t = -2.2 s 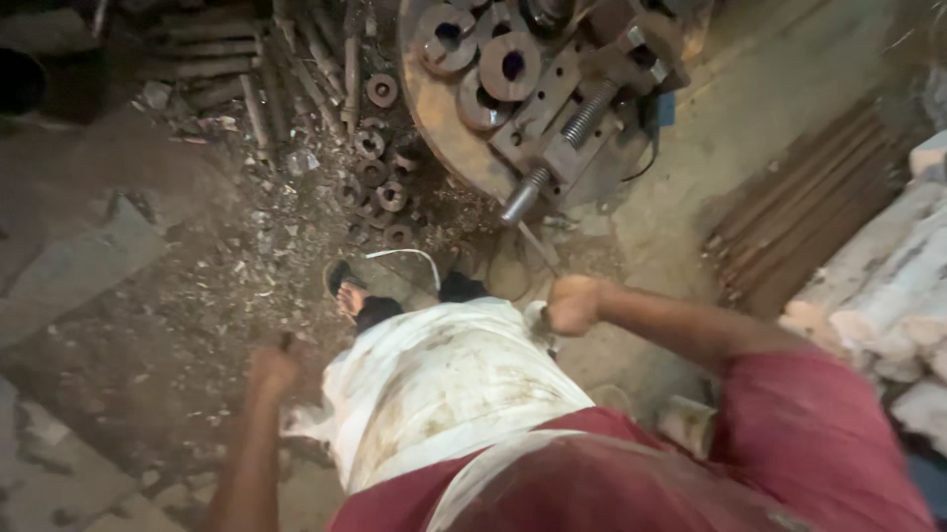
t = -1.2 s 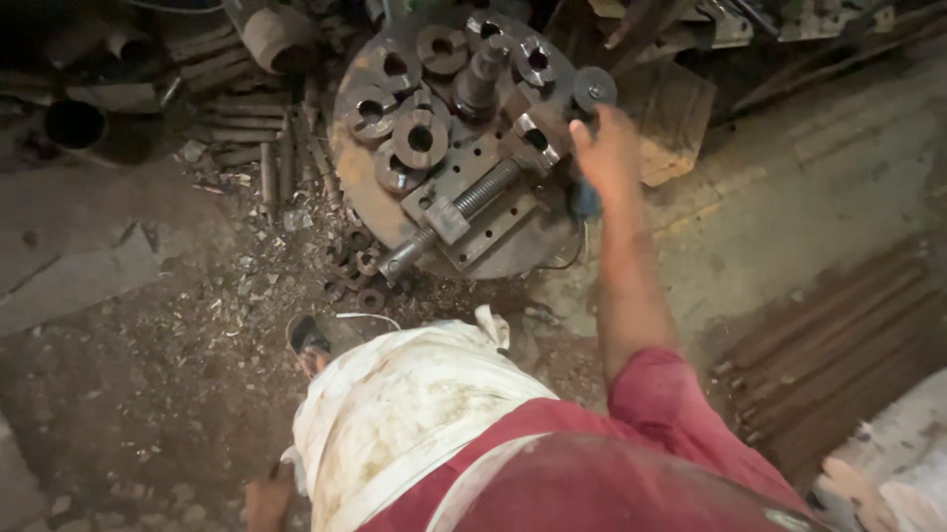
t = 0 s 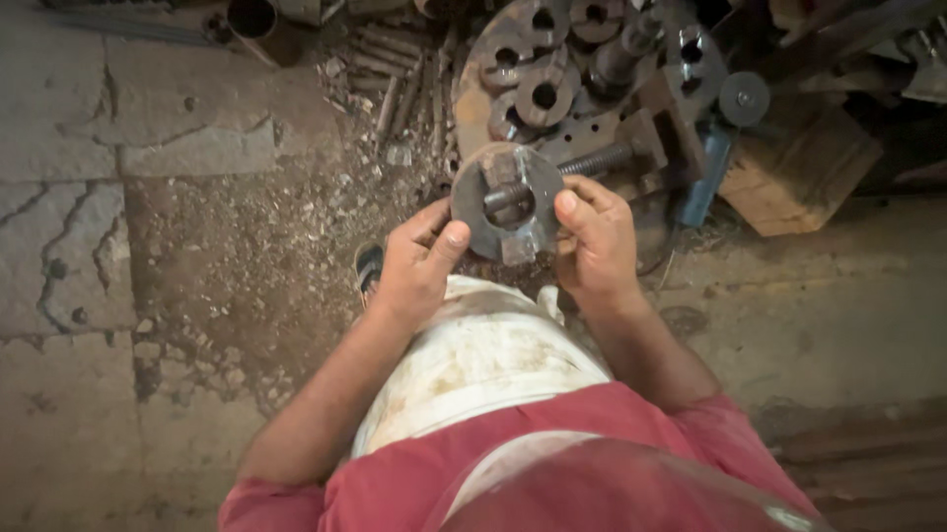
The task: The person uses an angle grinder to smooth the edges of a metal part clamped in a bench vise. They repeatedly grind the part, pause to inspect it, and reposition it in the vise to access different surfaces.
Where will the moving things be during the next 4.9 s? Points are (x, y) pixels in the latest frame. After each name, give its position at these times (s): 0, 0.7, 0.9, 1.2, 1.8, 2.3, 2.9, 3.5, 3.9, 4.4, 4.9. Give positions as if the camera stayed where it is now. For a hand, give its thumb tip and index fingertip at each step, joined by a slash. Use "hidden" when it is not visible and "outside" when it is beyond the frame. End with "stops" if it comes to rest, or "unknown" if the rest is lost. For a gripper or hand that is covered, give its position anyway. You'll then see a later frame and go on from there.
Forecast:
slotted round metal collar: (507, 204) (503, 212) (505, 216) (505, 221) (497, 245) (489, 254) (496, 237) (529, 264) (591, 189) (669, 112) (663, 130)
left hand: (461, 229)/(478, 203) (458, 235)/(478, 219) (460, 238)/(476, 215) (454, 238)/(480, 223) (443, 249)/(493, 242) (439, 257)/(486, 249) (465, 257)/(461, 227) (513, 288)/(491, 249) (464, 212)/(465, 153) (384, 264)/(381, 229) (392, 258)/(388, 235)
right hand: (565, 198)/(543, 184) (560, 203)/(532, 189) (560, 210)/(535, 194) (559, 215)/(539, 204) (544, 268)/(538, 245) (533, 279)/(531, 258) (571, 239)/(511, 223) (557, 293)/(545, 223) (593, 209)/(616, 204) (666, 112)/(696, 120) (682, 116)/(713, 100)

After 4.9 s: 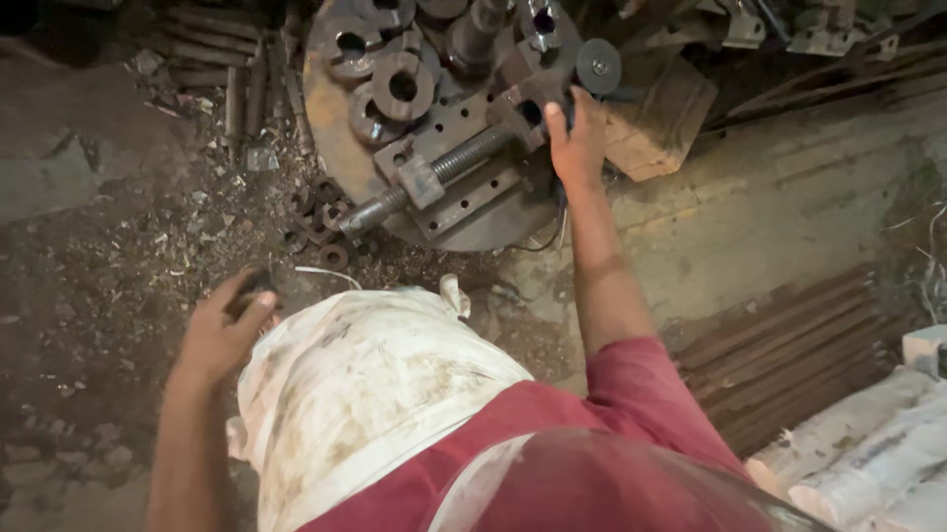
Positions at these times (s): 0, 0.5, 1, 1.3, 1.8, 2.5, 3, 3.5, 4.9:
steel vise handle rod: (348, 229) (336, 229) (326, 199) (410, 289) (360, 231) (327, 175) (356, 212) (393, 200) (399, 173)
left hand: (270, 296)/(260, 269) (324, 192)/(354, 204) (326, 159)/(326, 151) (379, 268)/(390, 252) (339, 303)/(338, 284) (215, 381)/(203, 368) (227, 374)/(213, 364) (231, 366)/(221, 369) (267, 495)/(258, 500)
right hand: (548, 94)/(573, 72) (563, 81)/(559, 71) (564, 82)/(562, 64) (576, 111)/(579, 92) (388, 252)/(399, 224) (267, 88)/(291, 84) (359, 185)/(361, 196) (424, 189)/(422, 197) (401, 146)/(411, 173)

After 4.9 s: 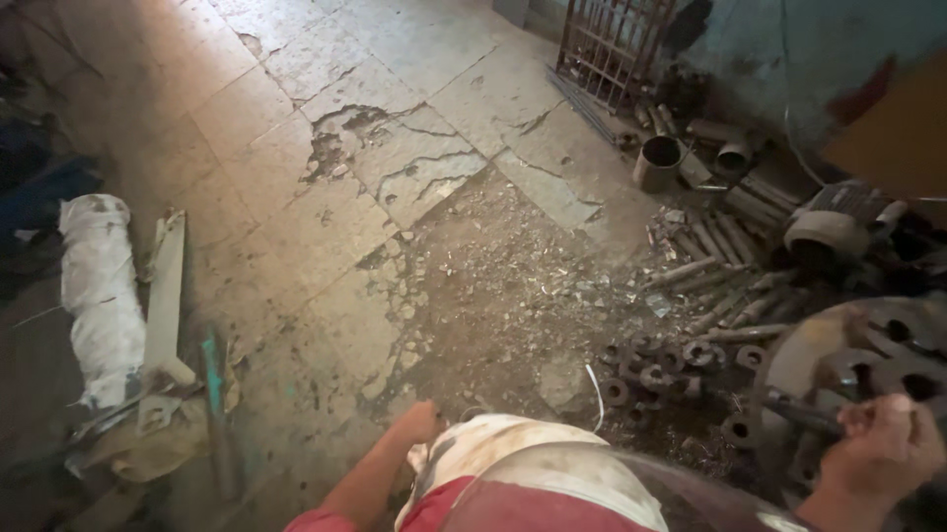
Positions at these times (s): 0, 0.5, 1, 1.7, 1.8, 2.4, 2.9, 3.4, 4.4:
steel vise handle rod: (843, 415) hidden hidden (808, 415) (800, 414) (777, 430) (766, 396) (766, 396) hidden
left hand: (452, 424)/(443, 418) (371, 443)/(369, 437) (367, 441)/(365, 434) (374, 510)/(371, 491) (366, 505)/(363, 485) (405, 462)/(406, 441) (393, 414)/(388, 401) (491, 377)/(489, 361) (701, 238)/(708, 236)

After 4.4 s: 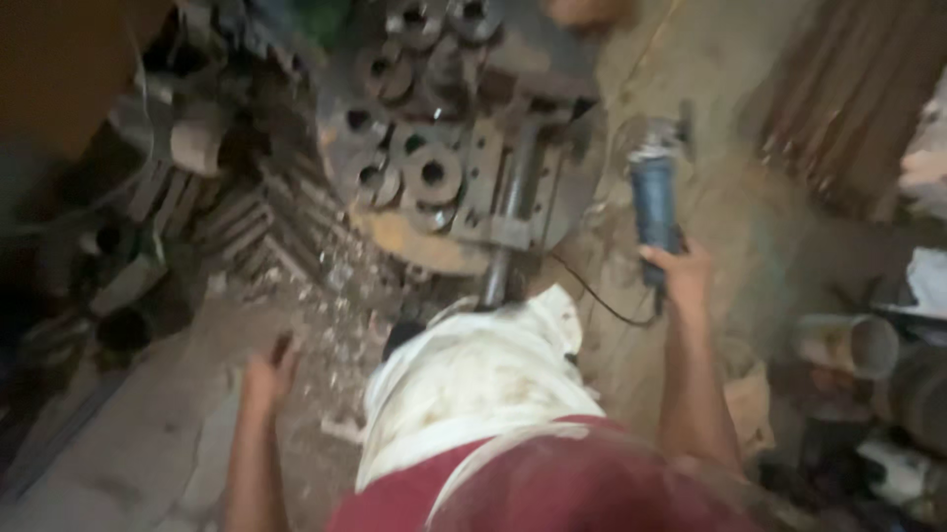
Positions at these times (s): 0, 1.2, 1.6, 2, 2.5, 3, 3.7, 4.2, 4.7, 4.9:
blue angle grinder: (656, 199) (568, 262) (585, 244) (599, 214) (580, 196) (590, 201) (603, 198) (617, 221) (597, 199) (594, 199)
left hand: (301, 339)/(290, 324) (508, 247)/(504, 231) (519, 228)/(516, 216) (539, 206)/(535, 191) (537, 180)/(524, 166) (547, 179)/(535, 164) (554, 177)/(542, 166) (558, 201)/(558, 183) (551, 180)/(536, 166) (552, 178)/(535, 164)
right hand: (640, 247)/(658, 223) (590, 331)/(592, 313) (607, 322)/(619, 301) (593, 291)/(646, 257) (578, 273)/(622, 236) (587, 285)/(638, 242) (598, 281)/(646, 239) (608, 296)/(660, 261) (590, 276)/(636, 233) (590, 278)/(633, 235)

